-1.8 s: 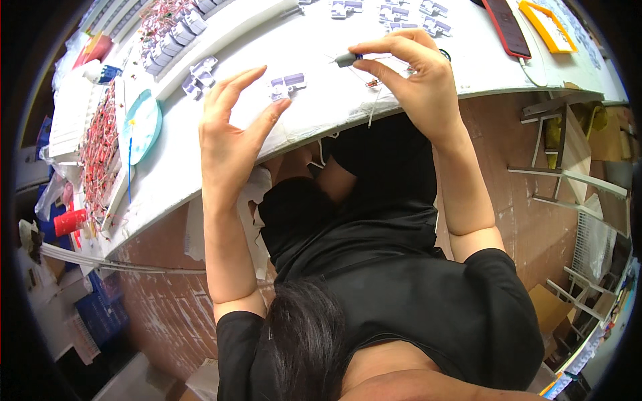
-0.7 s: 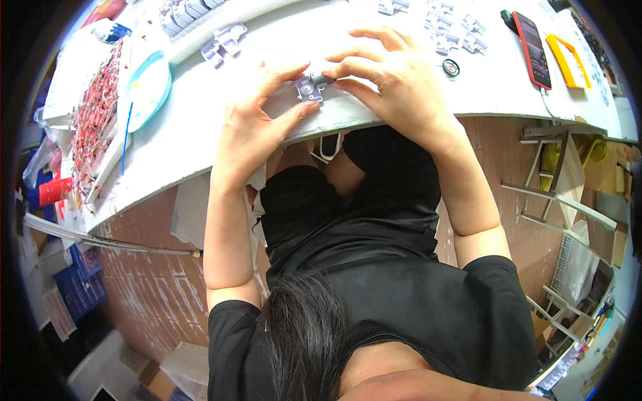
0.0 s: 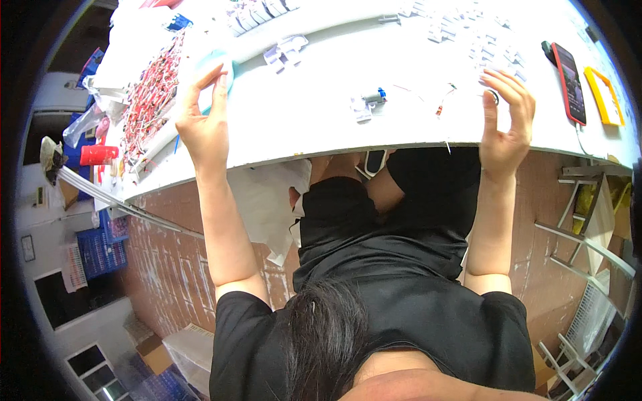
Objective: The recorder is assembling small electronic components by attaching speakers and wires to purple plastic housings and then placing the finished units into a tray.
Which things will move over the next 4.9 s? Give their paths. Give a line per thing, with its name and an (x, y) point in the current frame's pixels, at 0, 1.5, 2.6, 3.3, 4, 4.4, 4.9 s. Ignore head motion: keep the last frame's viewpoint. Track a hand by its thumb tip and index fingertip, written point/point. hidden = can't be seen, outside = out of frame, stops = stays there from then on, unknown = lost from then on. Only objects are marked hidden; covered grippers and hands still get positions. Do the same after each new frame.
purple plastic housing cover: (293, 48) (293, 48) (322, 100) (330, 91) stops
left hand: (224, 80)/(221, 65) (293, 76)/(293, 57) (330, 119)/(323, 100) (351, 112)/(353, 89) (358, 117)/(355, 89) stops
right hand: (477, 92)/(480, 78) (481, 91)/(485, 78) (476, 92)/(485, 81) (433, 97)/(435, 98) (414, 84)/(415, 84) (416, 88)/(418, 88) (406, 98)/(411, 87)

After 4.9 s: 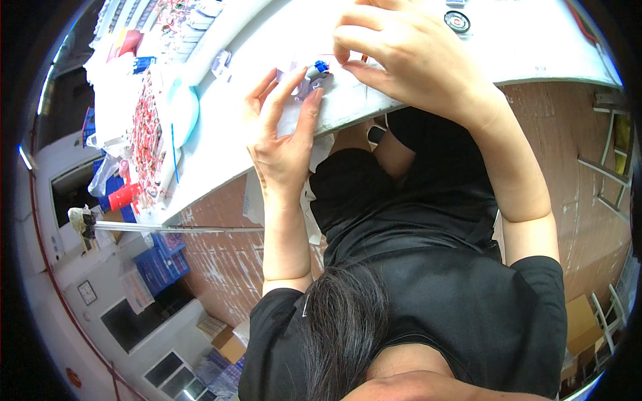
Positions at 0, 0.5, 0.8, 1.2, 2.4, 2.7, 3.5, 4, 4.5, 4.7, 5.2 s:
grey motor with blue cap and wires: (317, 70) (317, 70) (318, 71) (317, 71) (323, 72) (328, 71) (327, 69) (319, 67) (312, 65) (310, 65) (309, 57)
purple plastic housing base: (306, 88) (305, 89) (306, 89) (307, 88) (301, 95) (299, 97) (315, 94) (312, 91) (308, 92) (296, 75) (294, 69)
purple plastic housing cover: (288, 76) (287, 75) (287, 76) (287, 76) (276, 94) (276, 98) (295, 91) (298, 91) (299, 87) (287, 76) (290, 67)
left hand: (318, 97)/(302, 70) (318, 96)/(302, 70) (318, 96)/(303, 71) (320, 97)/(304, 71) (282, 113)/(263, 88) (279, 111)/(260, 86) (304, 113)/(298, 86) (306, 110)/(303, 87) (308, 106)/(301, 83) (299, 92)/(281, 70) (296, 80)/(277, 61)
right hand: (351, 61)/(351, 46) (341, 59)/(333, 47) (347, 61)/(339, 49) (351, 73)/(332, 58) (359, 73)/(356, 64) (356, 73)/(353, 64) (352, 79)/(344, 61) (334, 82)/(319, 67) (326, 80)/(311, 66) (312, 70)/(299, 52) (307, 77)/(305, 52)

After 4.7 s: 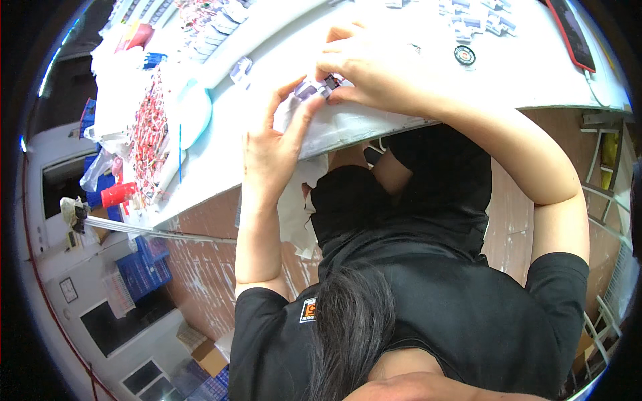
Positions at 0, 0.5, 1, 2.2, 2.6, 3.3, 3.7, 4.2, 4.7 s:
purple plastic housing base: (319, 90) (317, 84) (230, 11) hidden hidden outside outside outside outside
purple plastic housing cover: (307, 90) (310, 82) (222, 7) hidden hidden outside outside outside outside
small round black speaker: (464, 55) (464, 55) (464, 55) outside outside outside outside hidden hidden
left hand: (318, 107)/(303, 84) (316, 95)/(299, 75) (209, 12)/outside unknown
right hand: (330, 87)/(321, 69) (325, 93)/(325, 70) (234, 24)/(240, 28) outside outside outside outside outside outside

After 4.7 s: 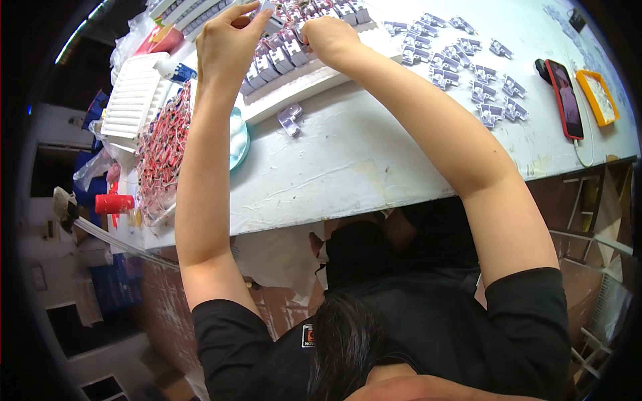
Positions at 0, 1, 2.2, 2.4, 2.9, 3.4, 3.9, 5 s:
purple plastic housing base: (271, 20) (308, 54) (303, 56) (305, 53) hidden hidden hidden hidden
purple plastic housing cover: (269, 18) (307, 53) (302, 54) (305, 52) hidden hidden hidden hidden
left hand: (268, 12)/(257, 7) (310, 39)/(296, 38) (302, 39)/(291, 43) (308, 37)/(296, 40) (311, 50)/(300, 52) (310, 41)/(302, 43) (306, 39)/(300, 42) (313, 46)/(306, 49)
right hand: (311, 43)/(310, 43) (350, 26)/(348, 37) (348, 36)/(348, 40) (347, 34)/(345, 39) (350, 51)/(349, 48) (347, 76)/(348, 70) (350, 74)/(346, 75) (349, 77)/(349, 77)

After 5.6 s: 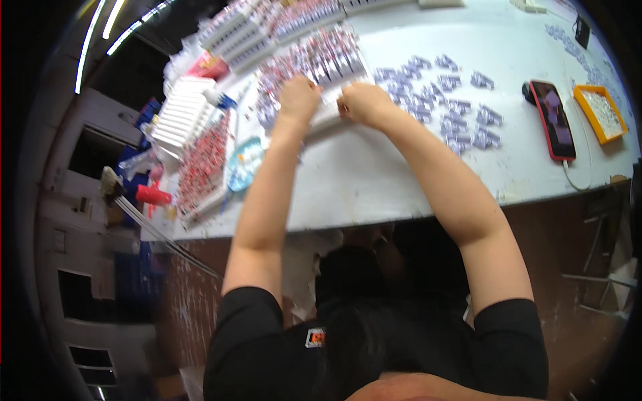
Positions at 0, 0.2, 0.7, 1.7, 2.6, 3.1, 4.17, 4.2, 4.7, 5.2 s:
left hand: (319, 89)/(314, 91) (272, 77)/(271, 77) (283, 182)/(282, 173) stops
right hand: (348, 113)/(346, 114) (339, 117)/(345, 110) (324, 94)/(321, 84) (321, 97)/(320, 90) (319, 102)/(319, 93) stops

